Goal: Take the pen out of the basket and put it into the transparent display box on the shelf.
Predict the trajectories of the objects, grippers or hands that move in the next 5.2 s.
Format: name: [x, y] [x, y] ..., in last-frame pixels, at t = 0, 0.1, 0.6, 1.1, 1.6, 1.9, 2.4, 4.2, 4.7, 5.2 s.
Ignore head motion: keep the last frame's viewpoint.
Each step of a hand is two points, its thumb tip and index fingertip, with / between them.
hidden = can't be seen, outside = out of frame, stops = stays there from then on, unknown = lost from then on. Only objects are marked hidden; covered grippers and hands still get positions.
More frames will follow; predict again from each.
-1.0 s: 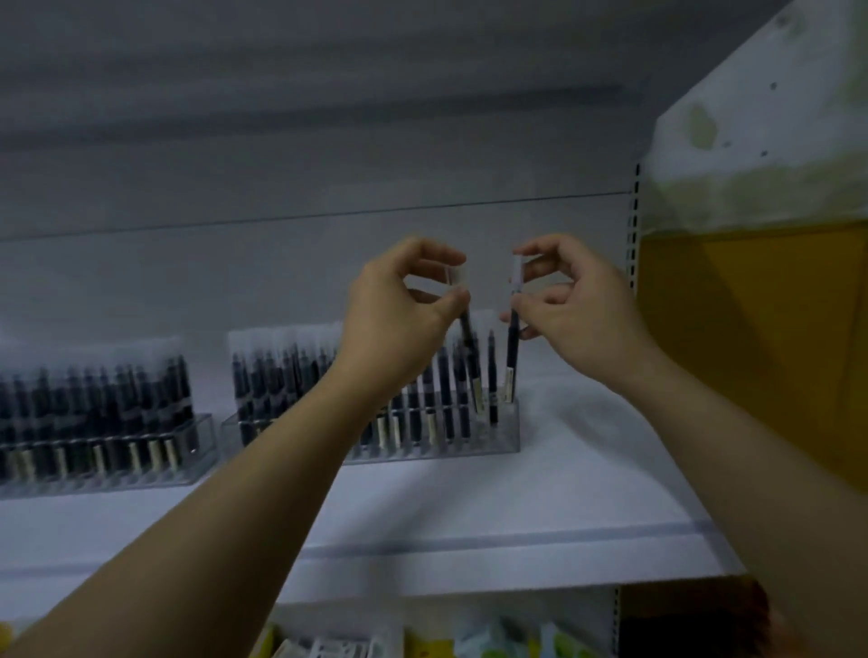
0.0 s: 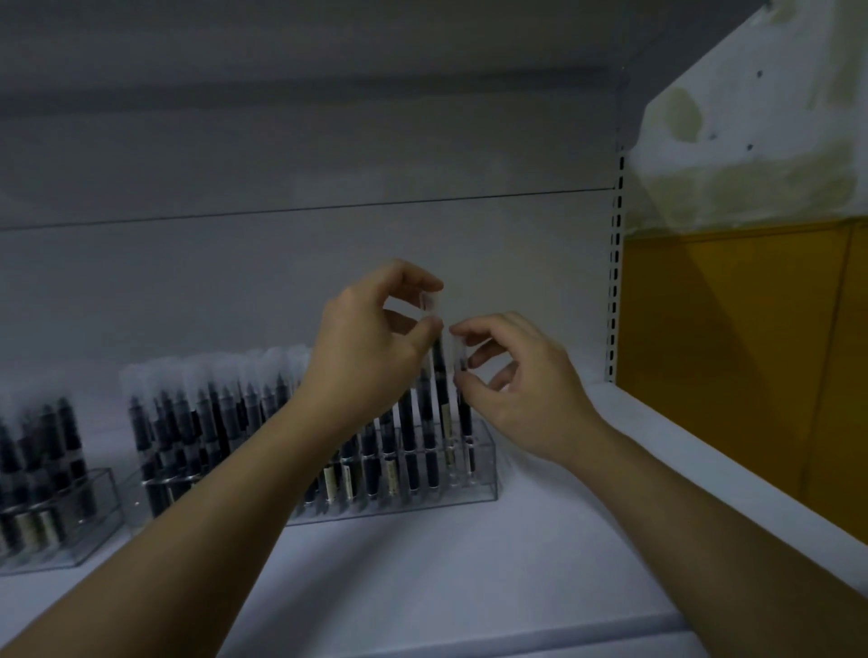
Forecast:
black pen with clear cap and pale end: [439, 379] [442, 389] [446, 410] [425, 421] hidden hidden hidden hidden hidden hidden
left hand: [442, 313]/[443, 286] [448, 330]/[449, 305] [447, 337]/[437, 320] [420, 388]/[416, 305] outside/[14, 597] outside outside outside outside outside
right hand: [456, 372]/[451, 331] [462, 365]/[454, 329] [473, 370]/[456, 328] [450, 393]/[448, 327] outside/[81, 565] outside outside outside outside outside

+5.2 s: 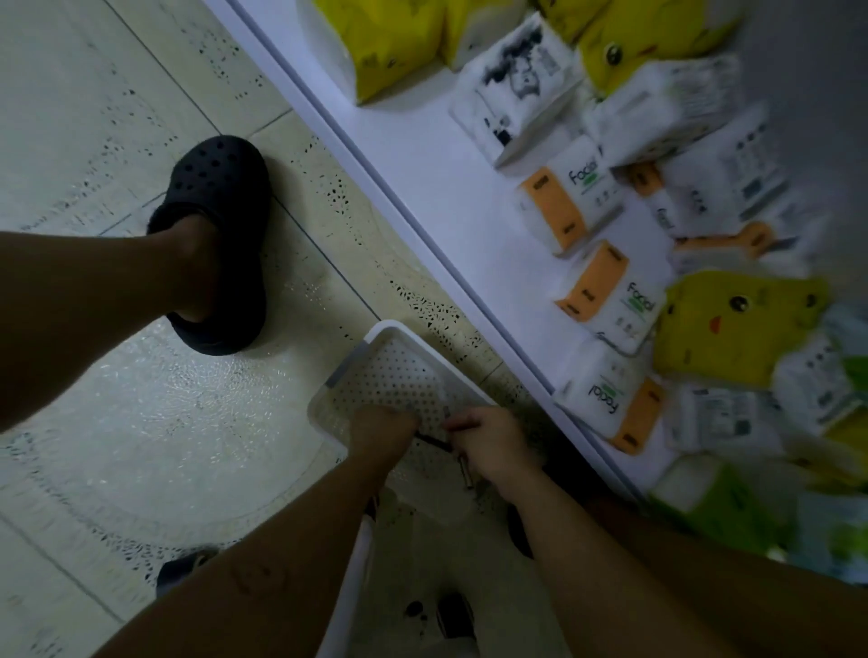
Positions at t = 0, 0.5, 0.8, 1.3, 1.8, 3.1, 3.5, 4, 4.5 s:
black pen with clear cap and pale end: [425, 438] [424, 391] [503, 400] hidden hidden hidden hidden hidden hidden
black pen with clear cap: [460, 457] [491, 484] outside hidden hidden hidden hidden hidden hidden
left hand: [415, 417]/[413, 431] [425, 408]/[429, 306] [536, 358]/[541, 307] unknown
right hand: [453, 434]/[440, 424] [469, 455]/[491, 425] [575, 441]/[651, 337] unknown

